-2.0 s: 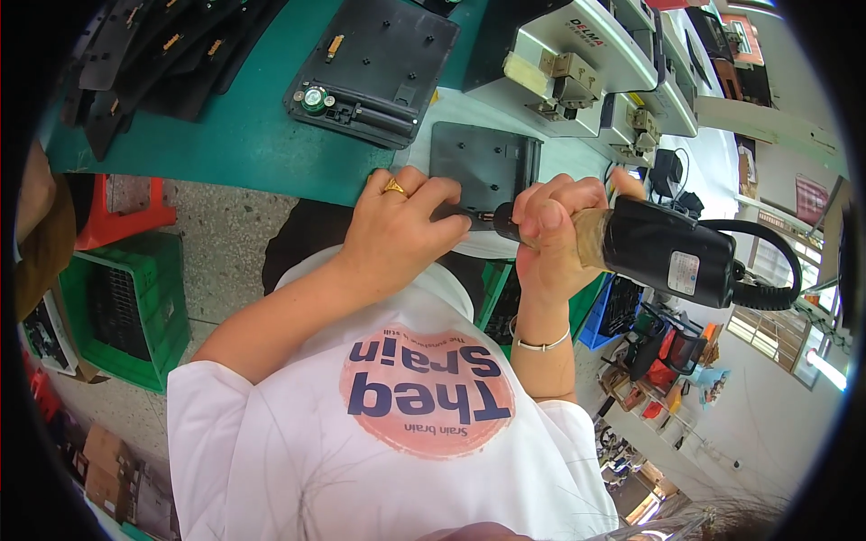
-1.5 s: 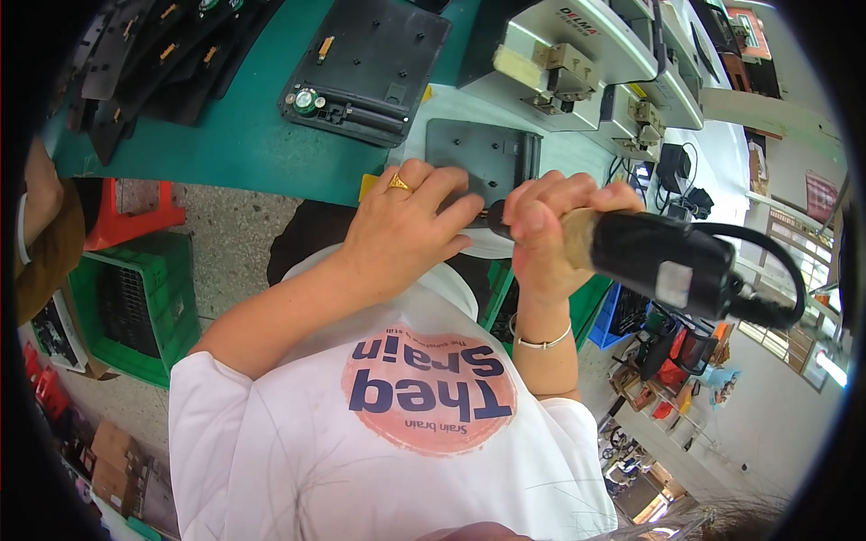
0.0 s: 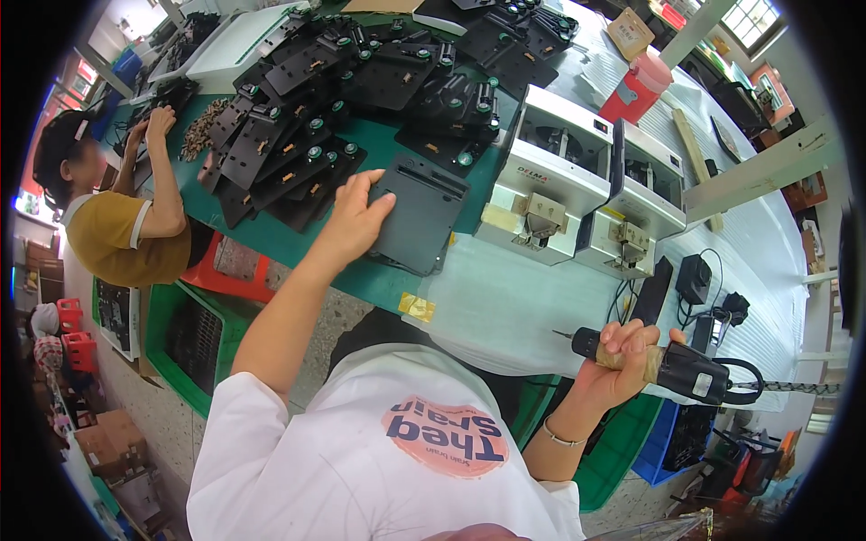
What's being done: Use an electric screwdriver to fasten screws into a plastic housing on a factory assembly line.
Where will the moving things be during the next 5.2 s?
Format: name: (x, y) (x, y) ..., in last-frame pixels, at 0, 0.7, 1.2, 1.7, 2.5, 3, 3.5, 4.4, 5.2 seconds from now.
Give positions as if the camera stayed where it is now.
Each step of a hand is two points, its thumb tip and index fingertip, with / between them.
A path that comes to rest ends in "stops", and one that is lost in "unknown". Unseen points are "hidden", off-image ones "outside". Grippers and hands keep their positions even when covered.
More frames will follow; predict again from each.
black electric screwdriver with taped grip: (666, 367) (668, 354) (681, 278) (661, 250) (665, 269) (639, 347) (625, 349) (596, 352) (616, 333)
black plastic housing: (309, 65) (297, 67) (313, 54) (404, 243) (484, 305) stops
left hand: (389, 200)/(380, 175) (319, 94)/(285, 44) (308, 80)/(280, 37) (377, 312)/(358, 183) (461, 352)/(478, 307) (489, 357)/(516, 350) stops
right hand: (640, 336)/(677, 323) (645, 327)/(680, 308) (638, 242)/(686, 216) (600, 211)/(651, 181) (597, 249)/(644, 201) (597, 331)/(651, 296) unknown

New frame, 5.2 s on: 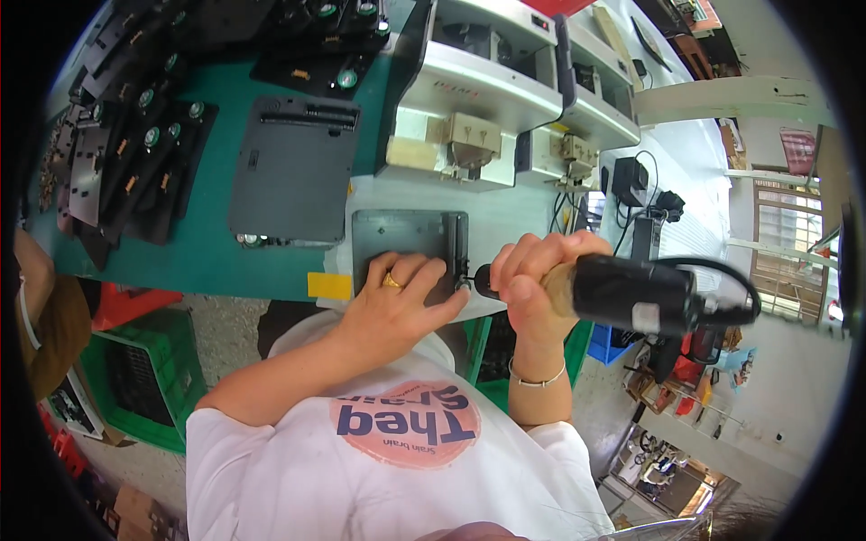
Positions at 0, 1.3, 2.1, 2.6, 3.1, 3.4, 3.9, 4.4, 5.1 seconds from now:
black electric screwdriver with taped grip: (595, 288) (623, 103) (632, 334) (635, 345) (633, 349) (625, 361) (607, 319) (599, 315) (590, 338)
left hand: (430, 311)/(460, 295) (431, 305)/(460, 286) (449, 310)/(465, 286) (456, 318)/(465, 299) (457, 318)/(467, 299) (455, 321)/(467, 298) (439, 308)/(458, 286) (439, 305)/(458, 284) (434, 302)/(456, 285)
right hand: (511, 278)/(579, 242) (531, 91)/(575, 37) (590, 327)/(649, 278) (594, 343)/(660, 290) (589, 353)/(655, 295) (567, 366)/(636, 321) (553, 312)/(614, 266) (537, 304)/(600, 261) (516, 308)/(595, 288)

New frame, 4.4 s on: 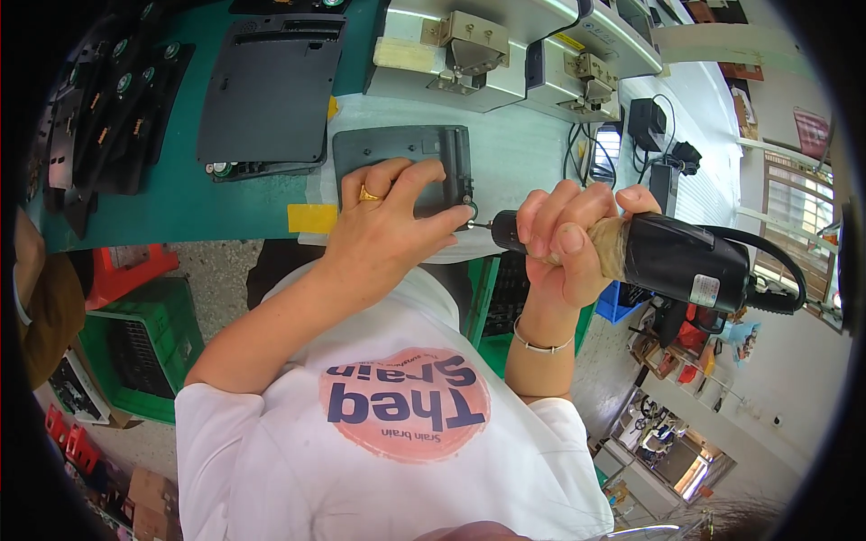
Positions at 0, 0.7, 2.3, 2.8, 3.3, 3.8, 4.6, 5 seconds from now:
black electric screwdriver with taped grip: (632, 249) (623, 277) (729, 178) (732, 177) (720, 166) (715, 97) (623, 234) (603, 228)
left hand: (440, 245)/(462, 220) (435, 243)/(460, 221) (426, 239)/(451, 220) (428, 241)/(452, 221) (428, 240)/(453, 220) (425, 245)/(452, 219) (386, 255)/(408, 229) (384, 248)/(405, 230)
right hand: (558, 234)/(631, 185) (533, 238)/(625, 218) (693, 110)/(735, 116) (695, 107)/(738, 113) (688, 106)/(732, 114) (665, 64)/(703, 44) (527, 230)/(603, 158) (491, 221)/(568, 158)

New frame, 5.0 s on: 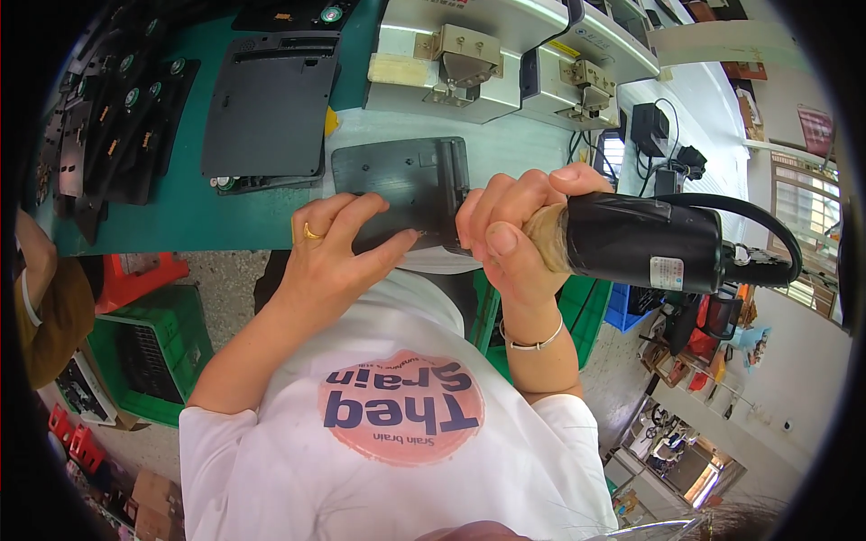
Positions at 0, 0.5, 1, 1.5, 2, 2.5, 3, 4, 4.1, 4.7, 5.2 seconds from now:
black electric screwdriver with taped grip: (595, 237) (568, 267) (565, 271) (565, 251) (566, 257) (561, 280) (734, 196) (727, 162) (727, 180) (560, 261) (554, 258)
left hand: (387, 259)/(406, 241) (381, 259)/(404, 240) (391, 261)/(406, 239) (384, 264)/(413, 242) (392, 261)/(408, 241) (404, 261)/(413, 232) (396, 261)/(401, 237) (393, 258)/(398, 217) (394, 257)/(398, 212) (406, 261)/(407, 196) (408, 260)/(410, 194)
right hand: (484, 231)/(559, 167) (445, 264)/(528, 185) (443, 253)/(541, 197) (455, 220)/(546, 192) (451, 232)/(559, 170) (444, 237)/(528, 211) (713, 136)/(752, 152) (686, 112)/(718, 94) (692, 131)/(724, 109) (452, 250)/(556, 183) (450, 243)/(556, 183)

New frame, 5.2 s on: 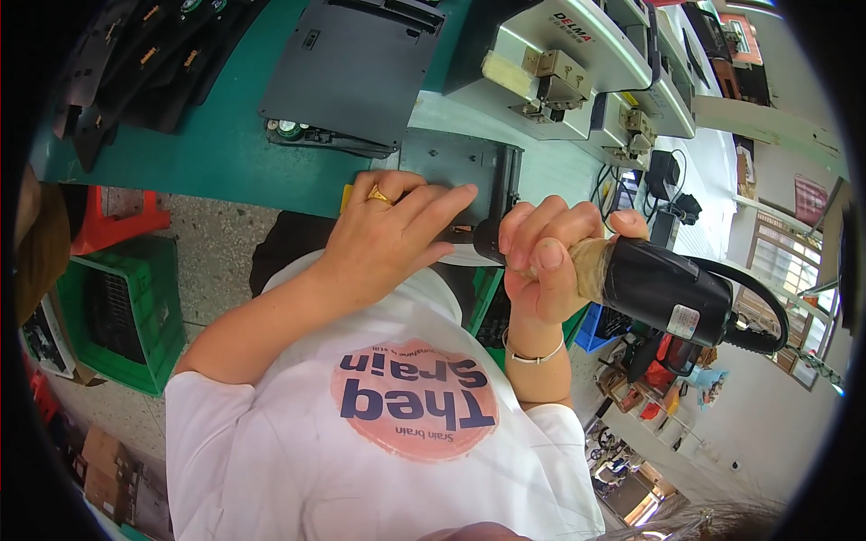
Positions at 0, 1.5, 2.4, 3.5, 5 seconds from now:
black electric screwdriver with taped grip: (620, 275) (587, 299) (678, 305) (648, 263) (721, 198)
black plastic housing: (456, 185) (458, 189) (455, 189) (366, 46) (354, 62)
left hand: (443, 252)/(473, 189) (445, 256)/(474, 194) (448, 244)/(485, 176) (402, 87)/outside (373, 309)/(403, 136)
right hand: (541, 246)/(624, 215) (506, 260)/(597, 245) (664, 271)/(699, 261) (628, 231)/(662, 218) (683, 133)/(729, 134)

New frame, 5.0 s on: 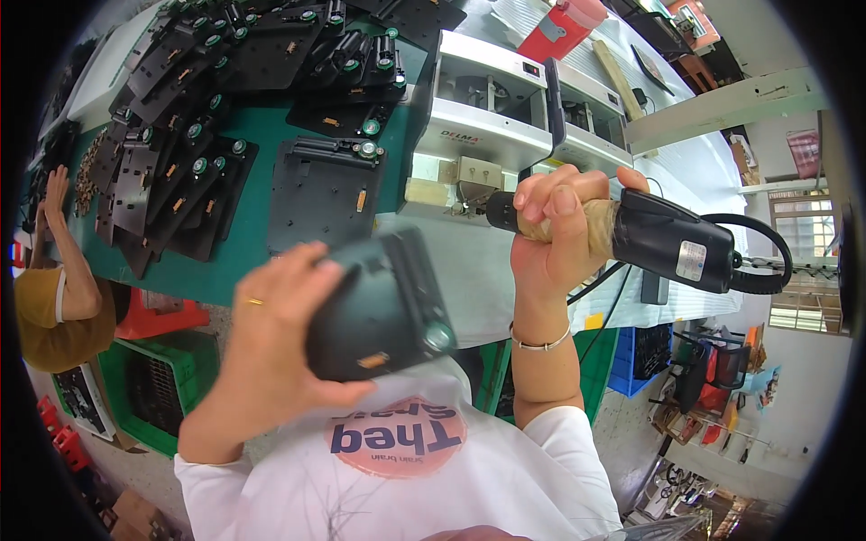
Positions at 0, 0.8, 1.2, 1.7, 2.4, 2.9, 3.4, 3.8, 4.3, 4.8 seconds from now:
black electric screwdriver with taped grip: (625, 231) (629, 267) (611, 322) (596, 316) (581, 335) (585, 333) (568, 335) (641, 255) (618, 216) (609, 185)
black plastic housing: (372, 308) (428, 292) (426, 286) (426, 287) (427, 289) (427, 290) (427, 286) stops
left hand: (357, 381)/(337, 269) (417, 342)/(436, 287) (444, 339)/(475, 325) (443, 339)/(474, 326) (442, 340)/(475, 328) (445, 341)/(473, 329) (446, 337)/(472, 323) (448, 334)/(477, 322) (449, 332)/(477, 321) (448, 335)/(468, 306)
right hand: (561, 190)/(625, 162) (567, 247)/(627, 189) (569, 315)/(623, 270) (554, 306)/(601, 262) (510, 318)/(579, 296) (515, 315)/(600, 274) (494, 318)/(558, 292) (591, 208)/(660, 185) (545, 174)/(620, 144) (518, 173)/(570, 124)

